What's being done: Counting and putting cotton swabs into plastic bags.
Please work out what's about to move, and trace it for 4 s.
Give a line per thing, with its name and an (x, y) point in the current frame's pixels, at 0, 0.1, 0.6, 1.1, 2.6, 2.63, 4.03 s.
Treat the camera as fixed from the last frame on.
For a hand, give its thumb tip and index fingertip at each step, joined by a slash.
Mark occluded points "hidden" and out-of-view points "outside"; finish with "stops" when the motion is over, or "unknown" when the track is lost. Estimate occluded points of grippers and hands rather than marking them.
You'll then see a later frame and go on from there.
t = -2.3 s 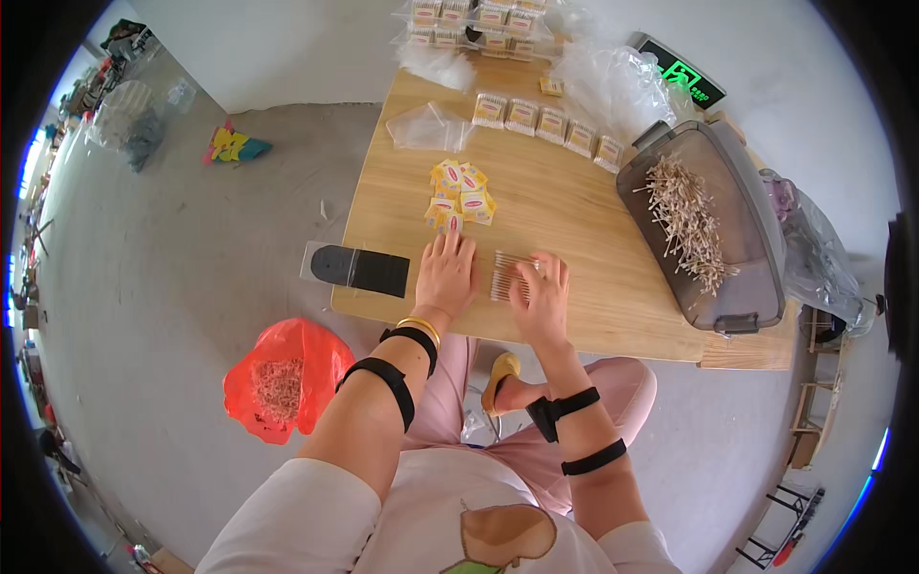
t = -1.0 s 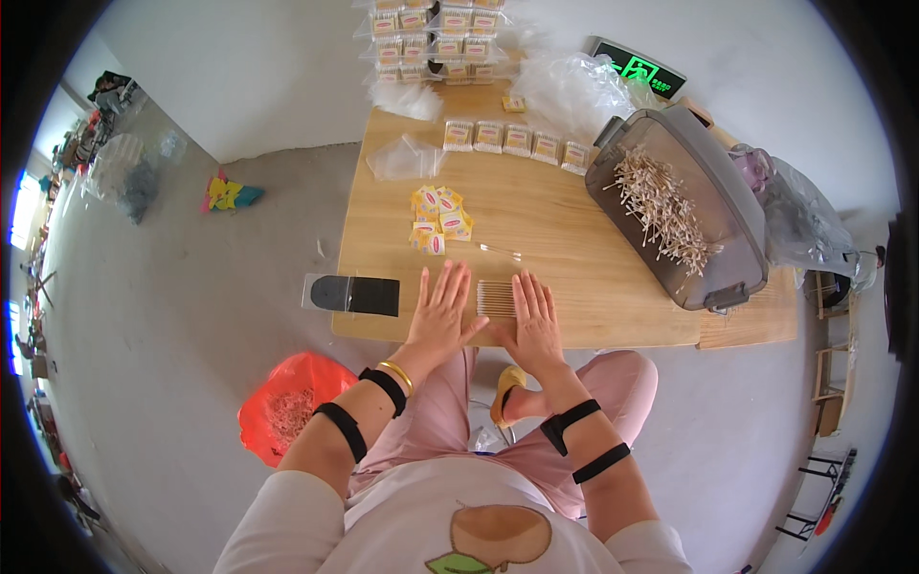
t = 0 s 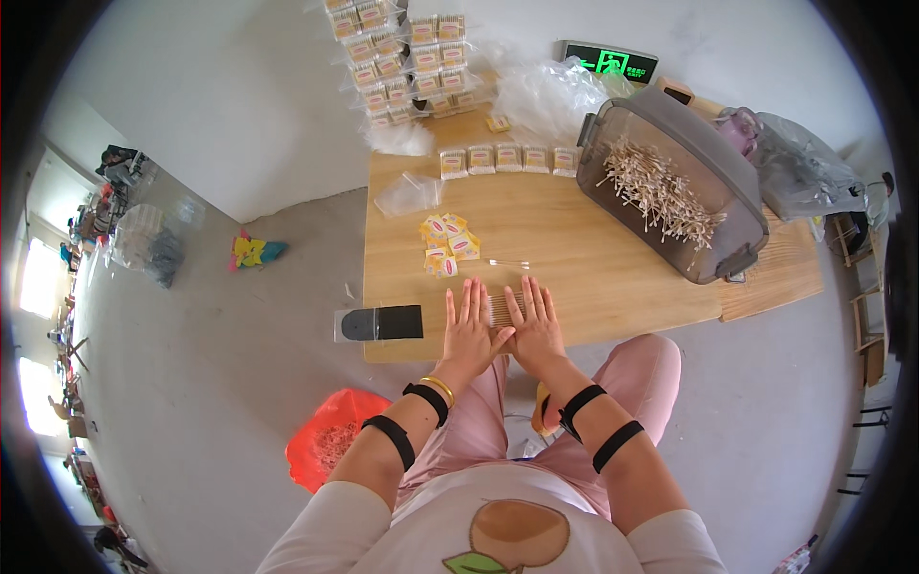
row of cotton swabs: (501, 309) (498, 308) (501, 311) (483, 313) hidden hidden (502, 307)
yellow and white label card: (448, 265) (448, 265) (445, 267) (429, 272) (498, 306) (509, 307) (501, 305)
left hand: (514, 330)/(481, 286) (506, 324)/(481, 283) (438, 274)/(432, 259) (426, 275)/(420, 271) (499, 302)/(492, 305) (500, 304)/(493, 306) (497, 316)/(489, 288)
right hand: (499, 329)/(509, 286) (498, 328)/(508, 287) (494, 329)/(507, 287) (480, 333)/(490, 289) (519, 319)/(529, 284) (514, 317)/(524, 283) (496, 327)/(507, 286)

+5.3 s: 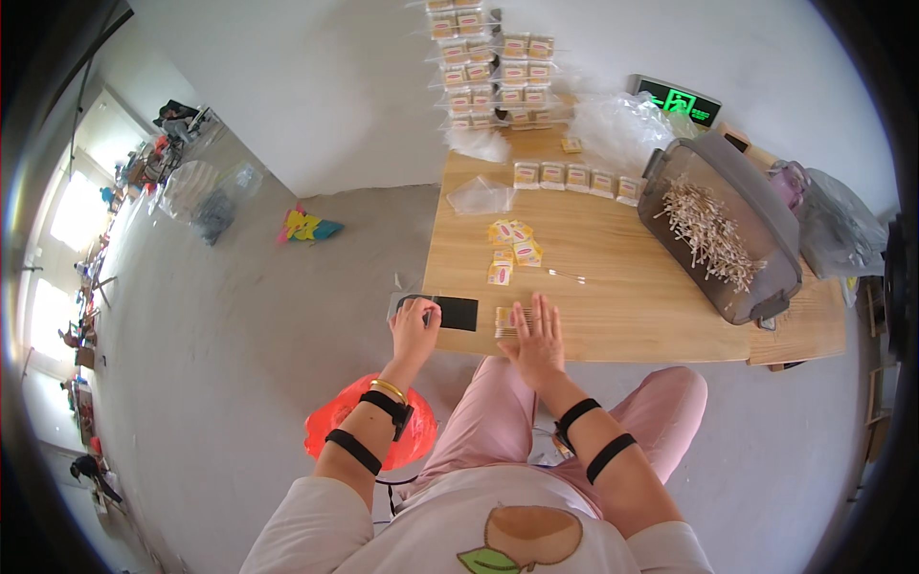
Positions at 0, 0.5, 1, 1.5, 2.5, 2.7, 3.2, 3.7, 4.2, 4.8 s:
row of cotton swabs: (511, 323) (456, 310) (456, 309) (447, 309) (427, 307) stops
yellow and white label card: (508, 320) (455, 309) (453, 307) (444, 307) (424, 306) stops
left hand: (442, 313)/(437, 308) (436, 317)/(429, 318) (446, 314)/(436, 314) (438, 313)/(430, 317) (440, 318)/(423, 312) (440, 319)/(423, 313) (406, 307)/(385, 296) (567, 318)/(565, 278) (569, 320)/(572, 284) (571, 322)/(573, 289)
right hand: (502, 342)/(519, 301) (458, 328)/(468, 292) (459, 327)/(466, 292) (452, 329)/(456, 295) (431, 337)/(455, 296) (429, 337)/(453, 296) (530, 302)/(537, 282) (645, 307)/(649, 301) (683, 250)/(690, 240) (672, 233)/(677, 217)

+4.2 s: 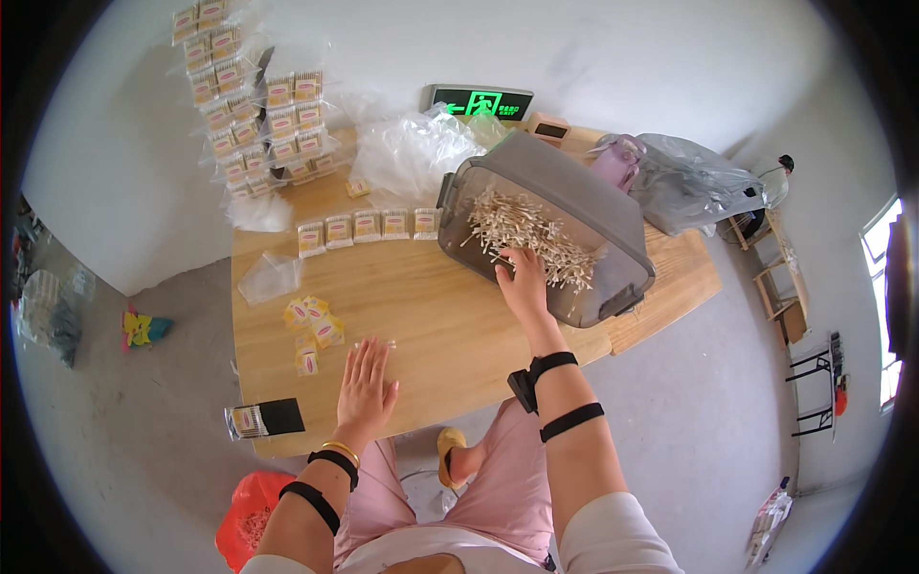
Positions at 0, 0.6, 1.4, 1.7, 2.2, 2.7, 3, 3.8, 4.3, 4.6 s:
row of cotton swabs: hidden hidden (415, 321) (414, 326) (397, 352) stops
few cotton swabs: hidden hidden hidden hidden hidden hidden (436, 278) (393, 339) (392, 328) (393, 340)
right hand: (501, 268)/(506, 254) (484, 250)/(488, 232) (432, 335)/(431, 315) (424, 338)/(424, 321) (406, 346)/(406, 338) (491, 257)/(481, 242) (452, 283)/(449, 279) (416, 334)/(411, 327) (407, 326)/(408, 321) (398, 341)/(396, 336)

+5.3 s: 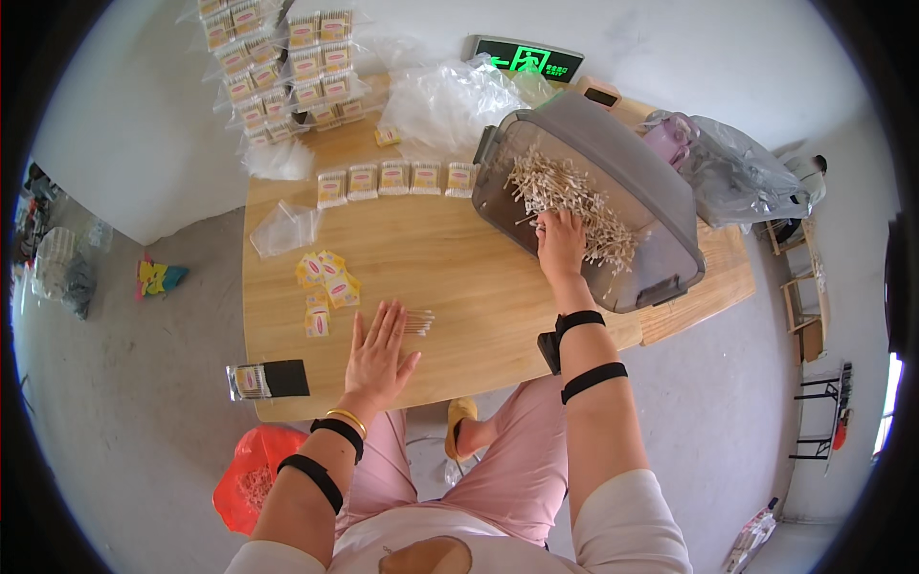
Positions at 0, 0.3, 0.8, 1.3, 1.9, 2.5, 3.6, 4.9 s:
few cotton swabs: hidden (496, 256) (457, 286) (456, 288) (417, 295) (417, 294) hidden hidden
left hand: (416, 354)/(401, 309) (414, 354)/(401, 309) (416, 353)/(403, 309) (419, 354)/(403, 306) (419, 354)/(399, 307) (420, 351)/(406, 308) (436, 342)/(417, 290) (414, 315)/(386, 270)
right hand: (541, 233)/(541, 224) (490, 256)/(492, 255) (510, 295)/(512, 287) (469, 294)/(467, 277) (430, 295)/(428, 293) (429, 304)/(433, 303) (472, 302)/(479, 287) (437, 294)/(435, 274)

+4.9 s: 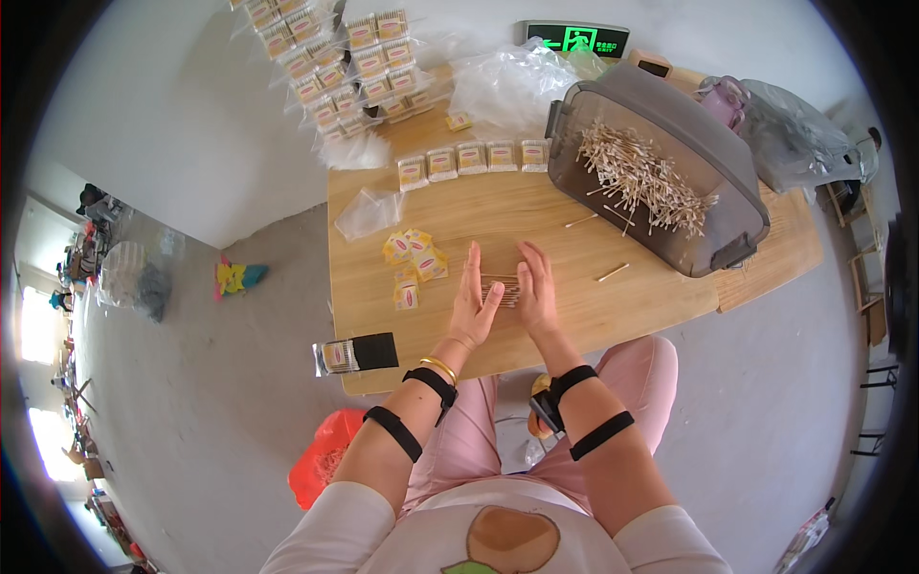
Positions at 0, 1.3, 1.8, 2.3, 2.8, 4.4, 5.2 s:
left hand: (501, 283)/(471, 244) (501, 310)/(477, 263) (479, 314)/(460, 270) (486, 313)/(465, 269) (476, 312)/(467, 272) unknown
right hand: (522, 264)/(518, 245) (575, 286)/(577, 265) (585, 233)/(589, 225) (504, 271)/(506, 270) (514, 336)/(507, 319) (513, 306)/(504, 294) (514, 301)/(504, 289)

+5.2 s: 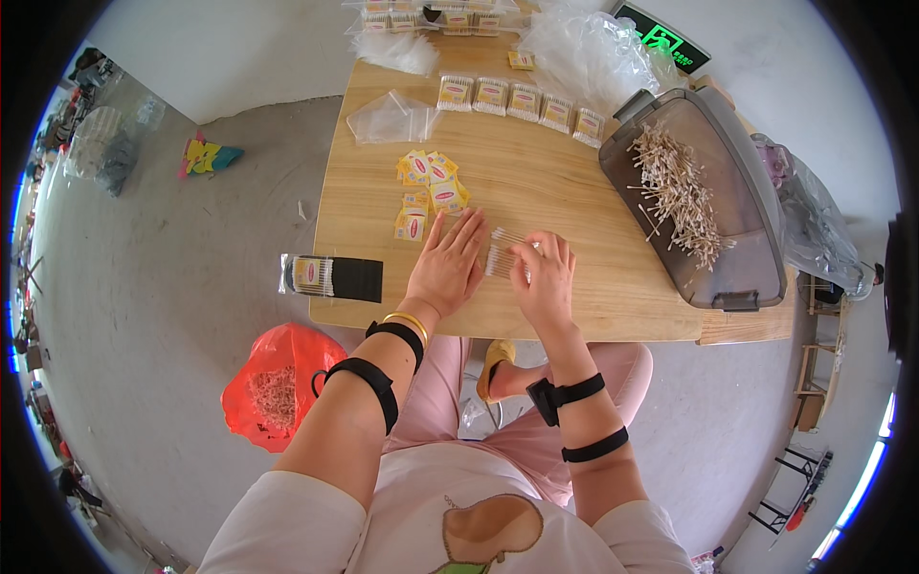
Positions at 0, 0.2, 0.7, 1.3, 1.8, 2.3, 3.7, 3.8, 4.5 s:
row of cotton swabs: (508, 255) (508, 258) (507, 264) (509, 265) (501, 261) (512, 265) (380, 270) (373, 269) (357, 268)
single cotton swab: hidden (518, 234) (519, 232) (532, 177) stops
right hand: (522, 264)/(516, 249) (527, 257)/(520, 243) (530, 253)/(522, 243) (506, 287)/(539, 241) (493, 281)/(526, 239) (509, 293)/(549, 247) (379, 290)/(391, 247) (369, 289)/(381, 245) (335, 292)/(355, 243)

